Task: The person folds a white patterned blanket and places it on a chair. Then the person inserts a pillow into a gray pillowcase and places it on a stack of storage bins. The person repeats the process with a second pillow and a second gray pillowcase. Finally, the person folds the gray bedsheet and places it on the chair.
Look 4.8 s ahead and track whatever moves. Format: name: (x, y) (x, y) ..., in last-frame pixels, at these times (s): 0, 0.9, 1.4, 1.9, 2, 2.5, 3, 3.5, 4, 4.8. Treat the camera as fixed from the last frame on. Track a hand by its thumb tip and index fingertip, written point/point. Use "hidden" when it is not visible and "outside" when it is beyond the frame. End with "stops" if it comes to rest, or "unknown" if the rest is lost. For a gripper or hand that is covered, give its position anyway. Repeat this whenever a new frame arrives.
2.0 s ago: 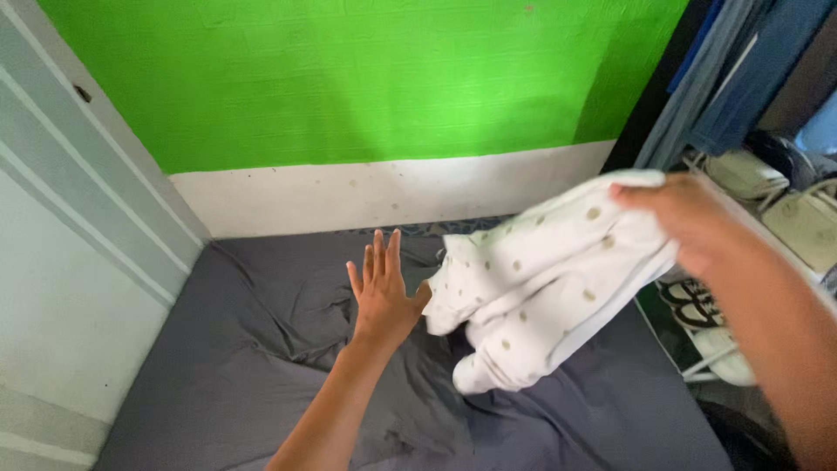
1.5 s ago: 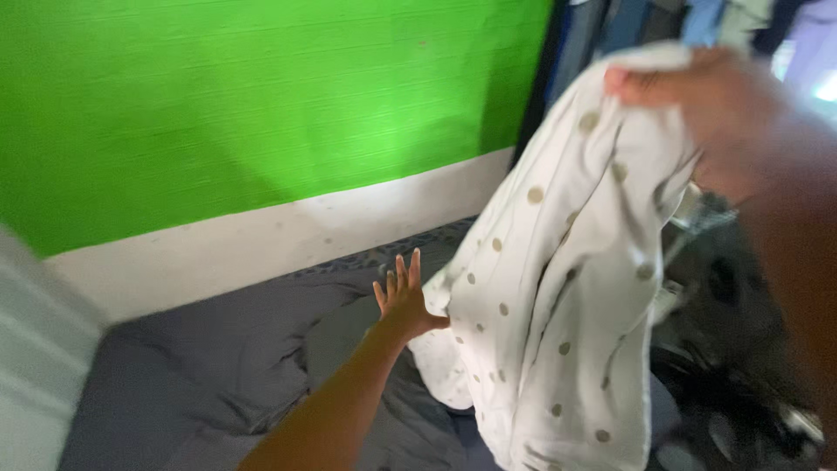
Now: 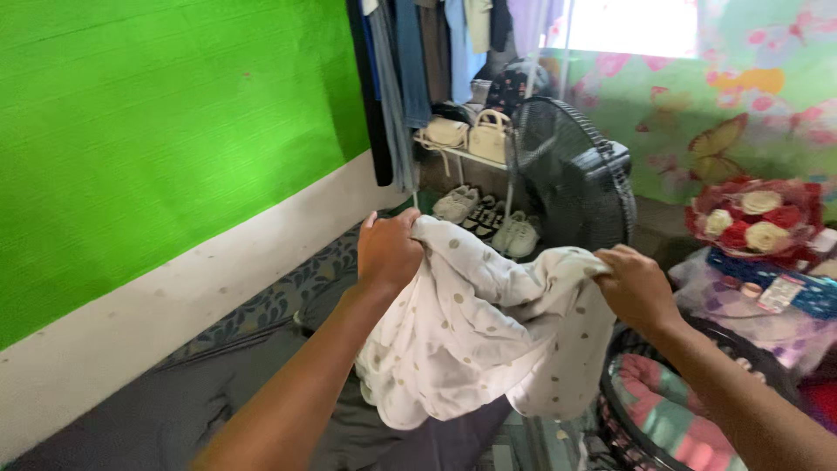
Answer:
white polka-dot blanket: (471, 327) (641, 287) (699, 258) (663, 350) (664, 359) (772, 362) (835, 320) (825, 358) (800, 289) (745, 314)
left hand: (409, 238)/(424, 218) (592, 139)/(607, 112) (736, 35)/(734, 19) (654, 232)/(652, 222) (652, 271)/(638, 247) (575, 372)/(569, 348) (703, 186)/(709, 176) (680, 184)/(684, 177) (808, 148)/(815, 144) (696, 247)/(695, 244)
right hand: (597, 269)/(592, 258) (705, 181)/(695, 173) (830, 112)/(782, 110) (705, 262)/(699, 247) (714, 269)/(703, 256) outside outside outside outside outside

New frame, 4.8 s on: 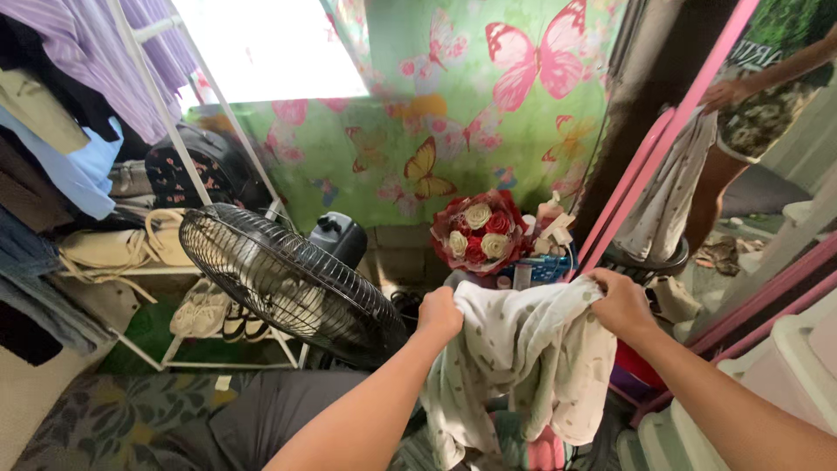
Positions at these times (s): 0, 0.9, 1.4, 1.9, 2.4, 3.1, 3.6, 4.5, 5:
left hand: (455, 306)/(453, 301) (332, 460)/(289, 438) outside outside outside outside outside outside outside
right hand: (593, 299)/(586, 280) (446, 327)/(436, 288) outside/(297, 404) outside outside outside outside outside outside

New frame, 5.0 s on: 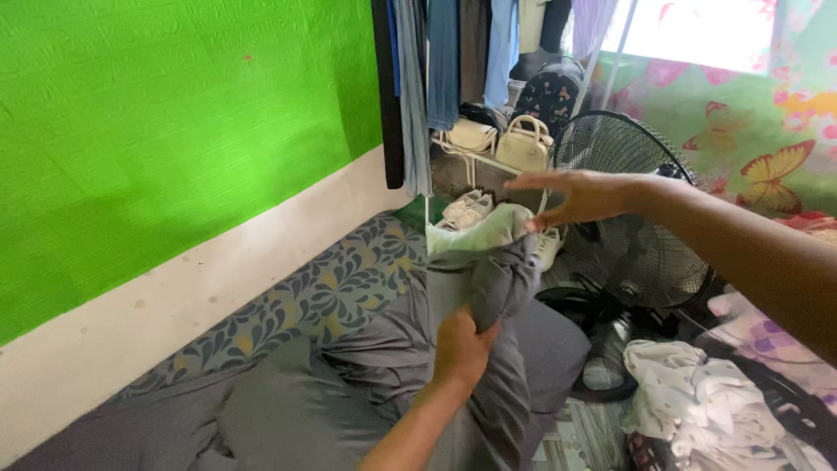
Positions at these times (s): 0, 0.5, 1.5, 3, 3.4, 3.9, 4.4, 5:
gray pillowcase: (490, 347) (589, 386) (756, 427) outside outside (627, 428) (577, 414) (707, 411)
off-white pillow: (484, 275) (606, 337) (818, 362) outside outside (815, 360) (753, 375) (588, 351)
left hand: (501, 323)/(481, 320) (571, 357)/(542, 335) (702, 307)/(721, 283) (822, 315)/(778, 272) (737, 254)/(706, 236) (687, 226)/(654, 212) (600, 238)/(578, 235) (440, 303)/(411, 252)
right hand: (529, 228)/(506, 184) (591, 246)/(597, 230) (755, 243)/(781, 241) outside (826, 344)/outside (781, 336)/(730, 352) (725, 322)/(698, 327) (753, 248)/(730, 253)

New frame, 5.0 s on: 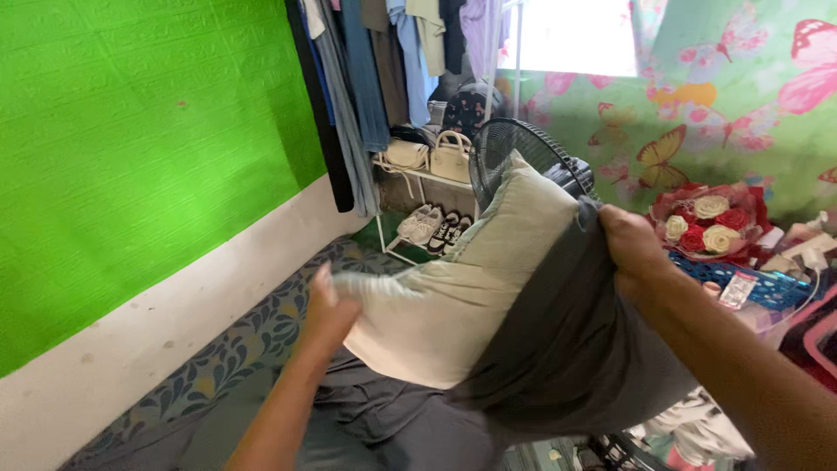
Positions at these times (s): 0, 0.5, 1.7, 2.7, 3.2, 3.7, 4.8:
gray pillowcase: (582, 347) (634, 345) (623, 308) (653, 365) (681, 336) (629, 298) (560, 308)
off-white pillow: (451, 301) (537, 326) (459, 332) (529, 375) (527, 371) (456, 292) (376, 308)
left hand: (356, 295)/(329, 255) (594, 198)/(560, 207) (343, 256)/(338, 275) (589, 331)/(585, 274) (480, 379)/(509, 328) (477, 191)/(479, 152) (335, 188)/(323, 141)
right hand: (598, 209)/(583, 216) (636, 195)/(633, 207) (644, 186)/(634, 185) (682, 264)/(680, 251) (719, 275)/(716, 271) (663, 194)/(673, 192) (644, 200)/(612, 210)

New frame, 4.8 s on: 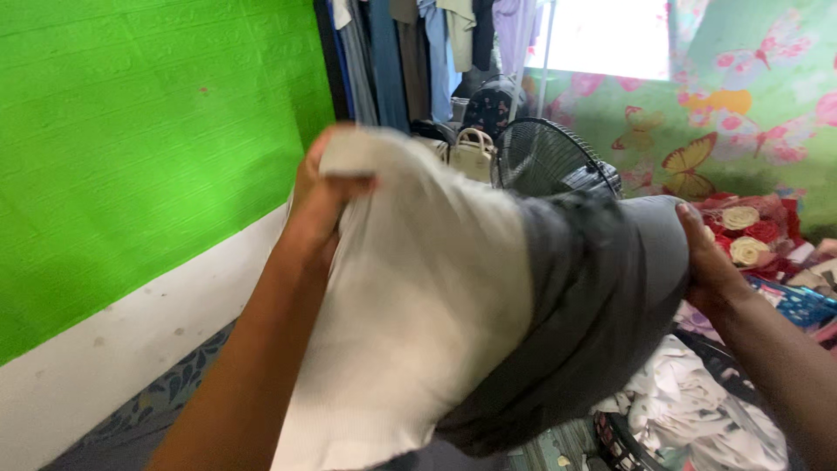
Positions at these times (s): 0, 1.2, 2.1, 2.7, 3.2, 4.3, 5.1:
gray pillowcase: (588, 314) outside outside outside outside outside outside
off-white pillow: (412, 307) (729, 381) (759, 280) (792, 224) (825, 233) outside outside
left hand: (375, 183)/(366, 134) outside outside outside outside outside outside

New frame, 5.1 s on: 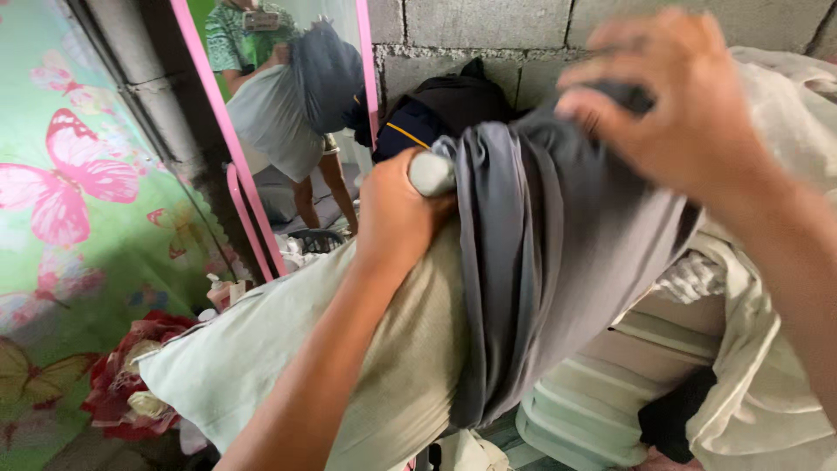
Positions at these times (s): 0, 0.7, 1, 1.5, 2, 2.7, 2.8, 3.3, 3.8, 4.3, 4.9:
gray pillowcase: (562, 249) (523, 280) (516, 283) (530, 290) (525, 279) (539, 255) (548, 264) (548, 278) (595, 279) (591, 289) (560, 285)
off-white pillow: (340, 353) (431, 384) (424, 381) (441, 380) (450, 376) (461, 363) (457, 358) (426, 385) (493, 377) (460, 359) (401, 357)
left hand: (456, 195)/(438, 168) (487, 260)/(440, 210) (469, 259)/(434, 210) (485, 259)/(452, 214) (503, 281)/(482, 253) (475, 321)/(449, 287) (444, 312)/(417, 278) (521, 304)/(432, 231) (530, 274)/(501, 217) (455, 278)/(424, 243) (309, 278)/(283, 261)
right hand: (568, 108)/(581, 82) (510, 192)/(509, 190) (497, 198)/(499, 185) (502, 226)/(493, 214) (511, 203)/(512, 203) (517, 188)/(517, 185) (513, 180)/(508, 178) (508, 168)/(491, 168) (548, 170)/(539, 168) (551, 166)/(538, 167) (533, 181)/(522, 183)

